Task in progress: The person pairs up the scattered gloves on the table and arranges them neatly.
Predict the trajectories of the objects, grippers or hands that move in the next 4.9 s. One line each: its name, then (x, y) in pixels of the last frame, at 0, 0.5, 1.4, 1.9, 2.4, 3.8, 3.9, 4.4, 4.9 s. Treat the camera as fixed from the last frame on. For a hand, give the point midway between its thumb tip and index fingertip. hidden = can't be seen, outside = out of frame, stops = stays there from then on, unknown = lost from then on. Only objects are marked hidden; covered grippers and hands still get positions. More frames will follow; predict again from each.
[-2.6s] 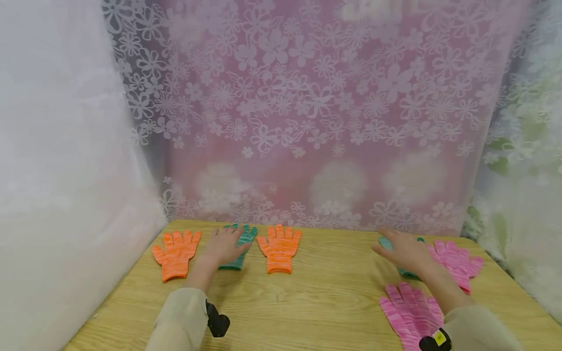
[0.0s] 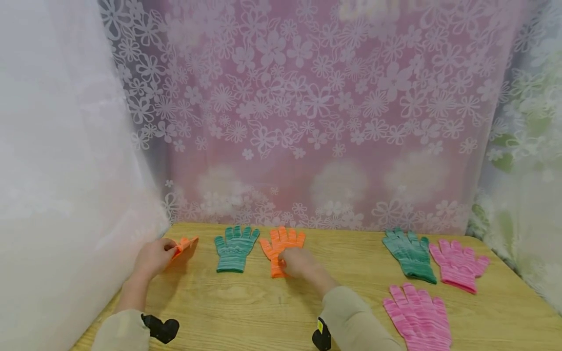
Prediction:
orange knit glove: (182, 247) (180, 249) (207, 228) (233, 227) (258, 239) (281, 274) (281, 276) (279, 280) (277, 291)
orange knit glove: (279, 250) (288, 252) (305, 246) (323, 240) (336, 230) (337, 233) (336, 233) (327, 240) (319, 244)
left hand: (184, 249) (185, 238) (209, 212) (237, 212) (263, 224) (287, 295) (287, 299) (290, 311) (273, 298)
right hand: (287, 265) (291, 269) (311, 243) (327, 230) (344, 220) (345, 224) (343, 225) (334, 233) (326, 236)

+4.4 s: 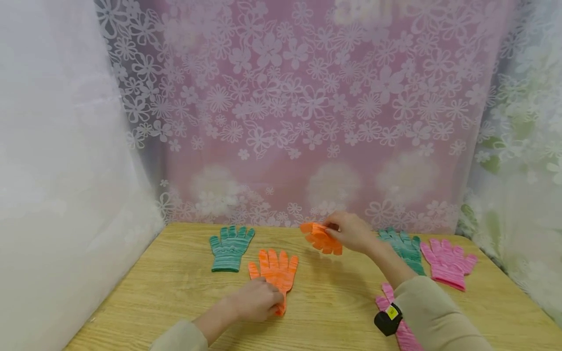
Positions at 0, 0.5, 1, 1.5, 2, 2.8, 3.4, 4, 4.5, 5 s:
orange knit glove: (321, 239) (314, 243) (304, 241) (275, 247) (267, 269) (267, 280) stops
left hand: (285, 308) (268, 296) (266, 301) (266, 302) (266, 301) (266, 303) (266, 302) (259, 289) (261, 273) (255, 275)
right hand: (329, 231) (321, 235) (311, 235) (286, 244) (279, 268) (275, 288) (275, 294) (274, 300) stops

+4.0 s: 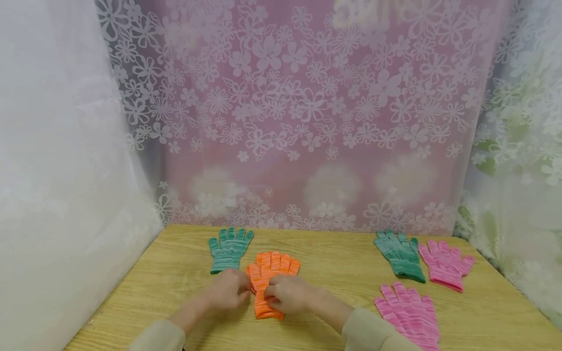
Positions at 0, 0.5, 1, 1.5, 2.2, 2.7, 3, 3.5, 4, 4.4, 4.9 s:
left hand: (259, 291) (260, 274) (254, 276) (255, 283) (259, 284) (262, 262) (264, 256) (270, 258) (272, 258) (269, 253) (268, 258)
right hand: (273, 301) (273, 302) (273, 303) (275, 307) (275, 313) (276, 300) stops

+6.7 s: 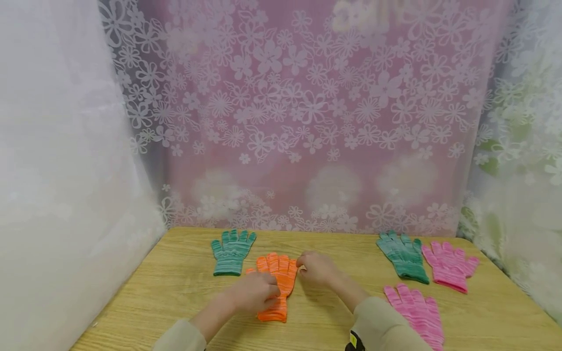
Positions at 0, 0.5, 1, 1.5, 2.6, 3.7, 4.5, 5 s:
left hand: (284, 300) (284, 316) stops
right hand: (305, 269) (300, 265) (301, 263) (299, 260) (302, 263) (300, 263) (294, 264) (290, 265)

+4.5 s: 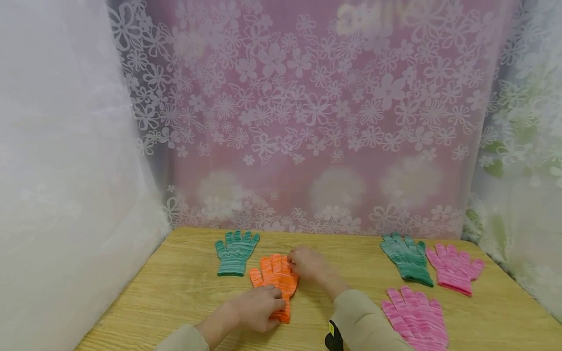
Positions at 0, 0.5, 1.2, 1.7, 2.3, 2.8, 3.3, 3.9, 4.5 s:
right hand: (297, 265) (294, 265) (289, 263) (291, 262) (293, 269) (282, 269) (285, 268) (286, 268) (283, 278)

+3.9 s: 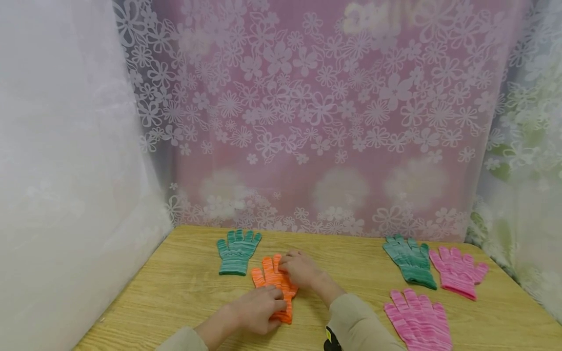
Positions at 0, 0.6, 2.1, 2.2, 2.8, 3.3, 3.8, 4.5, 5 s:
left hand: (288, 318) (287, 318) (276, 262) (277, 257) (283, 258) (285, 258) (285, 255) (282, 260) (284, 264)
right hand: (288, 269) (285, 278) (299, 278) stops

